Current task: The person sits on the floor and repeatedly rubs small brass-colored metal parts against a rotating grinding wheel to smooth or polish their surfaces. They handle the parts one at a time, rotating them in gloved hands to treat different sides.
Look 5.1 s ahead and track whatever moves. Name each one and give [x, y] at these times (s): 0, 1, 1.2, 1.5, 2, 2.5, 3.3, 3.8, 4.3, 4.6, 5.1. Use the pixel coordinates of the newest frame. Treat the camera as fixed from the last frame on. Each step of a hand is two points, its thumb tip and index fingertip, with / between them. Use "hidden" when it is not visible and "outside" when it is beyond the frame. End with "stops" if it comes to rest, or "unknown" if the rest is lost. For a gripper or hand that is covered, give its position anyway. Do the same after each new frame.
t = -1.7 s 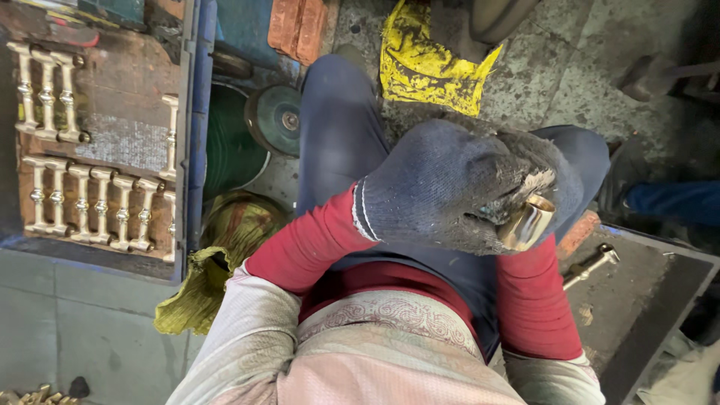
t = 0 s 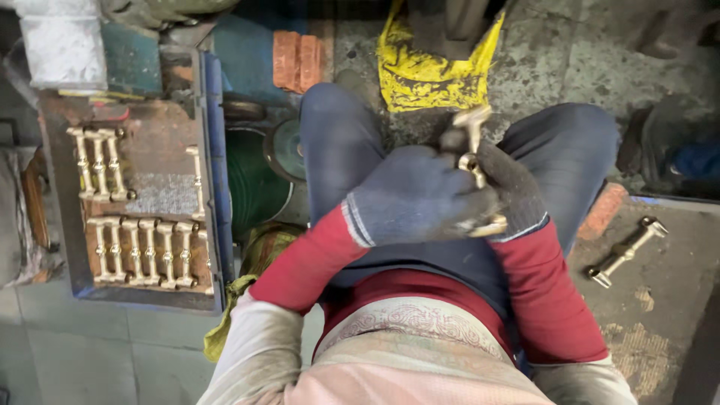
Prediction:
brass double-T pipe fitting: [477, 172] [447, 85] [446, 86] [443, 91] [455, 103] [488, 127] [472, 72] [464, 72] [462, 72] [455, 84] [442, 98]
orange polishing compound bar: [602, 211] [649, 179] [504, 107] [457, 81] [635, 175] [600, 183] stops
blue patterned rag: [464, 225] [434, 112] [432, 111] [430, 110] [437, 122] [464, 143] [452, 114] [446, 108] [445, 101] [439, 99] [430, 96]
left hand: [458, 223]/[480, 192] [453, 87]/[442, 72] [451, 84]/[441, 74] [444, 82]/[441, 70] [460, 83]/[462, 89] [494, 120]/[495, 102] [456, 86]/[470, 76] [448, 83]/[455, 77] [446, 75]/[446, 77] [442, 73]/[445, 72] [439, 61]/[442, 72]
right hand: [488, 124]/[462, 125] [618, 159]/[637, 160] [514, 100]/[513, 93] [446, 79]/[444, 77] [610, 167]/[653, 169] [478, 154]/[480, 107] [497, 58]/[482, 45] [485, 67]/[492, 63] [461, 87]/[469, 75] [451, 110]/[456, 86] [417, 110]/[430, 91]

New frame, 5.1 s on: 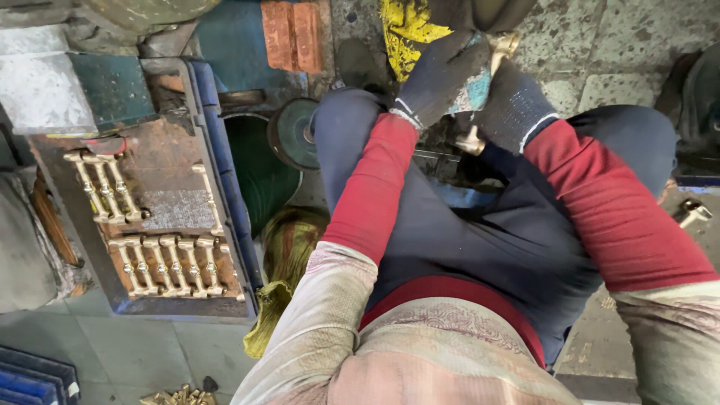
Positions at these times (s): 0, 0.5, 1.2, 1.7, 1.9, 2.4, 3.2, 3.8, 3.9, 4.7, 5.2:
brass double-T pipe fitting: [487, 93] [475, 94] [477, 79] [505, 128] [508, 129] [521, 83] [519, 24] [512, 27] [511, 29] [499, 78] [486, 86]
blue patterned rag: [472, 92] [463, 84] [458, 106] [454, 121] [464, 131] [473, 118] [495, 81] [492, 78] [490, 77] [482, 80] [472, 74]
left hand: [483, 51]/[486, 61] [478, 45]/[482, 43] [468, 44]/[478, 54] [484, 89]/[500, 67] [503, 106]/[507, 75] [501, 81]/[508, 59] [496, 47]/[507, 37] [494, 39]/[499, 31] [493, 38]/[498, 30] [488, 43]/[494, 42] [485, 42]/[494, 40]
right hand: [457, 109]/[471, 83] [458, 119]/[445, 99] [452, 103]/[456, 87] [500, 141]/[482, 131] [494, 135]/[472, 131] [485, 116]/[511, 72] [553, 4]/outside [521, 47]/[539, 18] [521, 48]/[531, 24] [473, 89]/[479, 59] [467, 98]/[462, 85]

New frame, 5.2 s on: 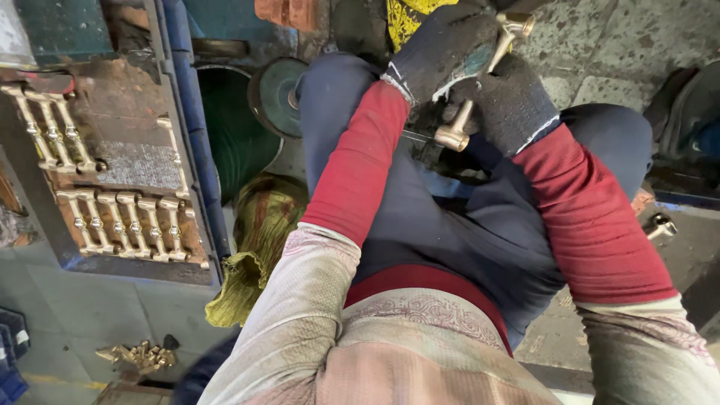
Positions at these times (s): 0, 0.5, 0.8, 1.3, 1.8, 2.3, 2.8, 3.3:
brass double-T pipe fitting: [483, 83] [476, 77] [469, 63] [523, 111] [539, 170] [497, 38] [497, 29] [493, 103]
blue patterned rag: [469, 68] [453, 54] [461, 35] [473, 172] [502, 260] [474, 88] [475, 64] [453, 147]
left hand: [489, 34]/[497, 34] [485, 3]/[499, 19] [473, 28]/[488, 19] [495, 193]/[507, 126] [513, 327]/[535, 235] [515, 53]/[501, 24] [494, 20]/[482, 27] [483, 164]/[459, 110]
right hand: [462, 94]/[457, 79] [450, 89]/[450, 68] [462, 66]/[464, 58] [473, 171]/[487, 143] [527, 180]/[535, 159] [460, 83]/[475, 56] [454, 76]/[475, 51] [469, 116]/[473, 91]

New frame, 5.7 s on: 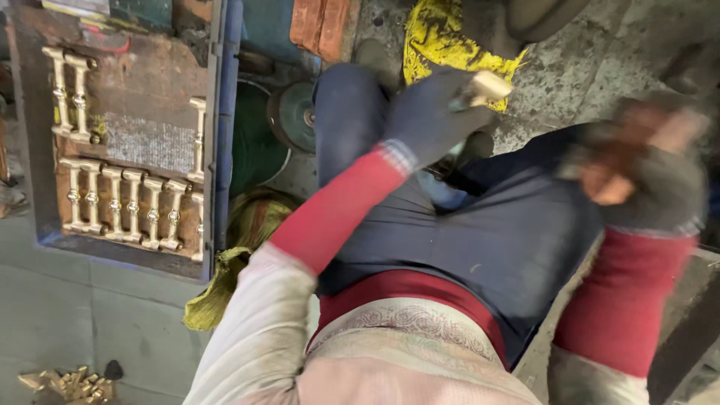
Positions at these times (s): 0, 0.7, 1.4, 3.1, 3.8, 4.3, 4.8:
brass double-T pipe fitting: [481, 101] [502, 78] [546, 126] [527, 70] [519, 76] [501, 101] [491, 87]
orange polishing compound bar: [630, 152] [516, 84] hidden hidden hidden hidden [631, 213]
blue patterned rag: [459, 124] [489, 75] [514, 160] [499, 106] [496, 102] [490, 98] [484, 80]
left hand: [485, 115]/[471, 82] [500, 85]/[498, 63] [554, 163]/[550, 125] [510, 77]/[507, 64] [506, 70]/[505, 71] [508, 64]/[507, 69] [507, 55]/[508, 57]
right hand: [604, 166]/[592, 137] [507, 88]/[522, 95] [626, 207]/[671, 184] [544, 76]/[560, 67] [494, 121]/[508, 89] [474, 110]/[483, 78] [466, 97]/[467, 89]

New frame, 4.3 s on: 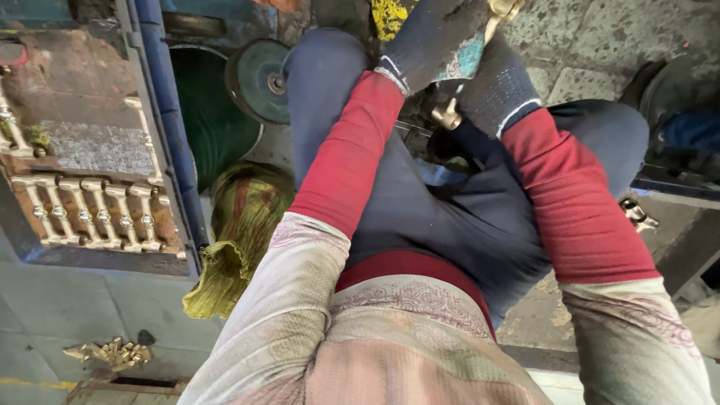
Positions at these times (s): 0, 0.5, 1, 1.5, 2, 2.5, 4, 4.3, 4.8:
brass double-T pipe fitting: [476, 62] [460, 53] [462, 49] [465, 35] [488, 95] [514, 13] [506, 1] [485, 44] [464, 55]
blue patterned rag: [464, 58] [454, 38] [458, 29] [432, 48] [446, 95] [470, 69] [480, 43] [470, 42] [452, 35]
left hand: [480, 14]/[481, 18] [478, 3]/[480, 3] [473, 17]/outside outside/[466, 4] [489, 70]/[494, 32] [489, 24]/[498, 19] outside outside [479, 14]/outside
right hand: [447, 76]/[452, 36] [430, 72]/[430, 62] [434, 78]/[435, 47] [460, 28]/[452, 24] [476, 91]/[461, 84] [527, 20]/outside [472, 50]/outside [450, 65]/[459, 14] [443, 75]/[439, 53]

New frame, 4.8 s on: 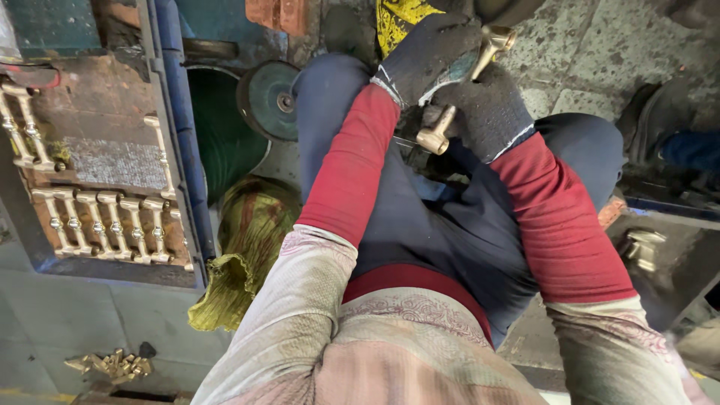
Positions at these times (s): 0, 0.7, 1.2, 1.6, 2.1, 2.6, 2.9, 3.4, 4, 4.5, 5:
brass double-T pipe fitting: [465, 90] [464, 69] [479, 133] [526, 236] [536, 256] [590, 189] [554, 129] [521, 30] [504, 23] [497, 30] [494, 38]
blue patterned rag: [453, 71] [451, 36] [447, 118] [503, 241] [513, 270] [487, 212] [464, 131] [484, 82] [477, 74] [473, 70] [470, 71]
left hand: [478, 53]/[479, 34] [456, 26]/[470, 30] [479, 108]/[479, 89] [523, 298]/[541, 212] [533, 313]/[543, 255] [494, 228]/[510, 188] [492, 92]/[502, 83] [487, 50]/[502, 29] [483, 36]/[489, 34] [479, 33]/[481, 32] [475, 37]/[478, 37]
right hand: [445, 108]/[440, 89] [453, 67]/[457, 62] [459, 141]/[466, 118] [509, 183]/[516, 160] [524, 198]/[542, 174] [609, 180]/[592, 155] [517, 149]/[535, 113] [564, 19]/[559, 4] [525, 42]/[536, 24] [499, 58]/[516, 26] [466, 80]/[497, 37]

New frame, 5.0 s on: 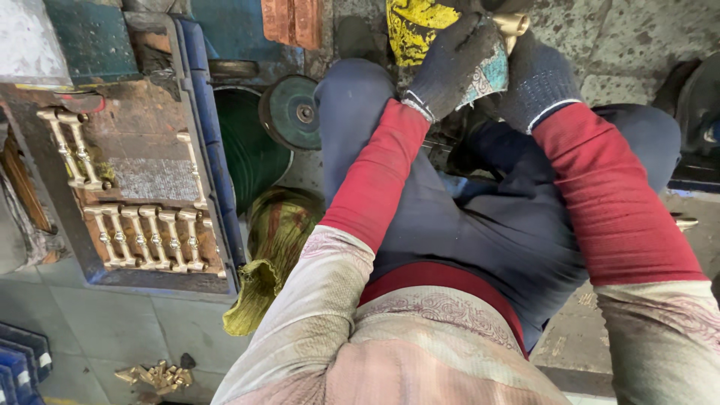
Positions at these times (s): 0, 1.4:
brass double-T pipe fitting: [509, 40] [493, 71]
left hand: [490, 41]/[493, 41] [487, 22]/[498, 29]
right hand: [484, 83]/[512, 40] [474, 97]/[479, 71]

